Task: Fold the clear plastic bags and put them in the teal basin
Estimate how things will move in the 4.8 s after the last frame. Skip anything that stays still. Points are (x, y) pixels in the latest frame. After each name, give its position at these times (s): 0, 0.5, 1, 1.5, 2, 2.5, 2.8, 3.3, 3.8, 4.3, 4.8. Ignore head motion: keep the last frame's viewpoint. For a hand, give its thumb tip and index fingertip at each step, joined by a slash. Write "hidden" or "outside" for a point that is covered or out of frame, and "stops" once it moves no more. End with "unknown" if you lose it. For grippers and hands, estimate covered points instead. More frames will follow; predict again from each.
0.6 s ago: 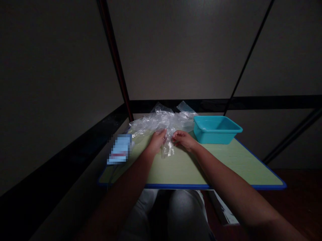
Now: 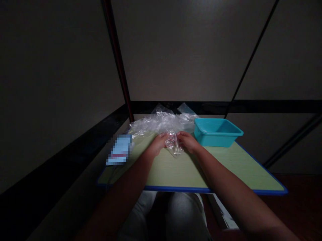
clear plastic bag: (173, 145) (172, 145) (173, 145) (174, 147) (171, 146) (170, 150) (170, 152) (172, 156) (171, 158) (171, 154) (172, 155)
left hand: (171, 133)/(172, 135) (167, 134)/(166, 136) (170, 135)/(168, 137) (171, 143)/(169, 140) (158, 128)/(161, 134) (162, 136)/(158, 132) (159, 135)/(158, 129) (172, 140)/(172, 136) (170, 139)/(169, 142) (167, 137)/(161, 136) (169, 139)/(165, 134)
right hand: (175, 135)/(177, 137) (176, 139)/(180, 139) (176, 135)/(178, 137) (177, 136)/(179, 135) (177, 139)/(179, 138) (177, 141)/(180, 140) (176, 143)/(181, 144) (173, 142)/(174, 143) (174, 142)/(176, 144) (179, 137)/(180, 140) (180, 139)/(179, 141)

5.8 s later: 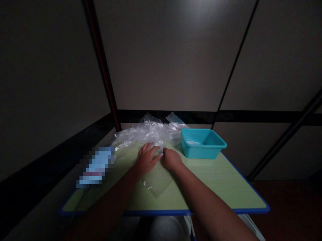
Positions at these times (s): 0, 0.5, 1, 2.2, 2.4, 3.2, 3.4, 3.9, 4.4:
clear plastic bag: (155, 175) (156, 176) (161, 175) (164, 176) (163, 177) (157, 182) (155, 181) (156, 185) (157, 182)
left hand: (160, 155)/(160, 148) (159, 156)/(160, 149) (164, 170)/(164, 151) (165, 181)/(164, 154) (166, 179)/(164, 154) (162, 171)/(156, 157) (155, 172)/(146, 157) (164, 170)/(162, 157) (159, 175)/(159, 159)
right hand: (164, 156)/(163, 154) (164, 156)/(164, 154) (169, 159)/(166, 155) (170, 159)/(165, 158) (170, 159)/(166, 157) (165, 183)/(166, 162) (167, 187)/(166, 163) (167, 197)/(164, 170) (170, 185)/(167, 162)

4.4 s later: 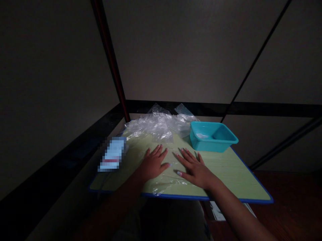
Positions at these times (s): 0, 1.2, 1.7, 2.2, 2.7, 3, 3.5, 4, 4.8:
left hand: (169, 165)/(168, 150) (162, 166)/(156, 165) (149, 158)/(146, 155) (166, 167)/(167, 155) (159, 159)/(164, 156) (165, 171)/(168, 163) (165, 163)/(164, 166) (167, 166)/(165, 163) (170, 186)/(173, 178)
right hand: (180, 174)/(177, 154) (181, 176)/(181, 155) (181, 176)/(181, 156) (184, 180)/(179, 165) (168, 206)/(160, 189) (169, 192)/(162, 177) (183, 185)/(183, 178) (188, 178)/(188, 181) (189, 178)/(184, 174)

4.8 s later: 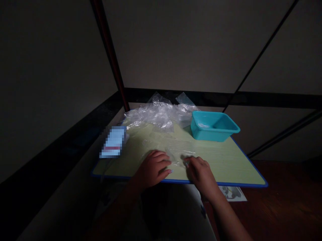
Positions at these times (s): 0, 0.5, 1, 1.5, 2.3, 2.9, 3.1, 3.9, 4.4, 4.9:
left hand: (171, 172)/(173, 165) (173, 170)/(175, 157) (172, 170)/(175, 161) (173, 171)/(175, 156) (165, 168)/(169, 155) (170, 170)/(171, 154) (168, 169)/(170, 154) (168, 166)/(169, 150) (172, 166)/(175, 151) (174, 162)/(174, 149)
right hand: (189, 165)/(185, 161) (186, 168)/(183, 162) (178, 168)/(172, 157) (181, 159)/(177, 144) (179, 177)/(178, 158) (192, 183)/(189, 163) (188, 181)/(188, 159) (180, 166)/(183, 148) (177, 157)/(181, 141) (165, 138)/(170, 134)

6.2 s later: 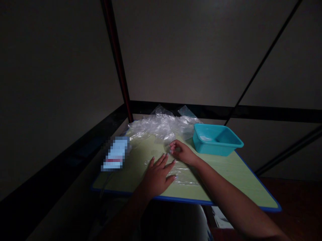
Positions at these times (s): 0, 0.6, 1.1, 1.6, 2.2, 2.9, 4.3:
left hand: (176, 177)/(176, 162) (172, 173)/(172, 162) (167, 166)/(167, 156) (170, 171)/(171, 161) (171, 172)/(171, 161) (171, 172)/(172, 161) (179, 142)/(179, 133)
right hand: (171, 152)/(170, 147) (173, 151)/(169, 151) (173, 156)/(165, 148) (172, 152)/(169, 150) (173, 153)/(169, 149) (172, 154)/(168, 151) (175, 121)/(171, 117)

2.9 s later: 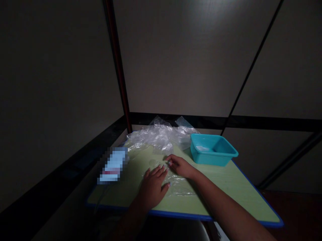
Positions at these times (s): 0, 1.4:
left hand: (169, 184)/(170, 172) (176, 152)/(176, 143)
right hand: (170, 165)/(166, 162) (171, 131)/(167, 128)

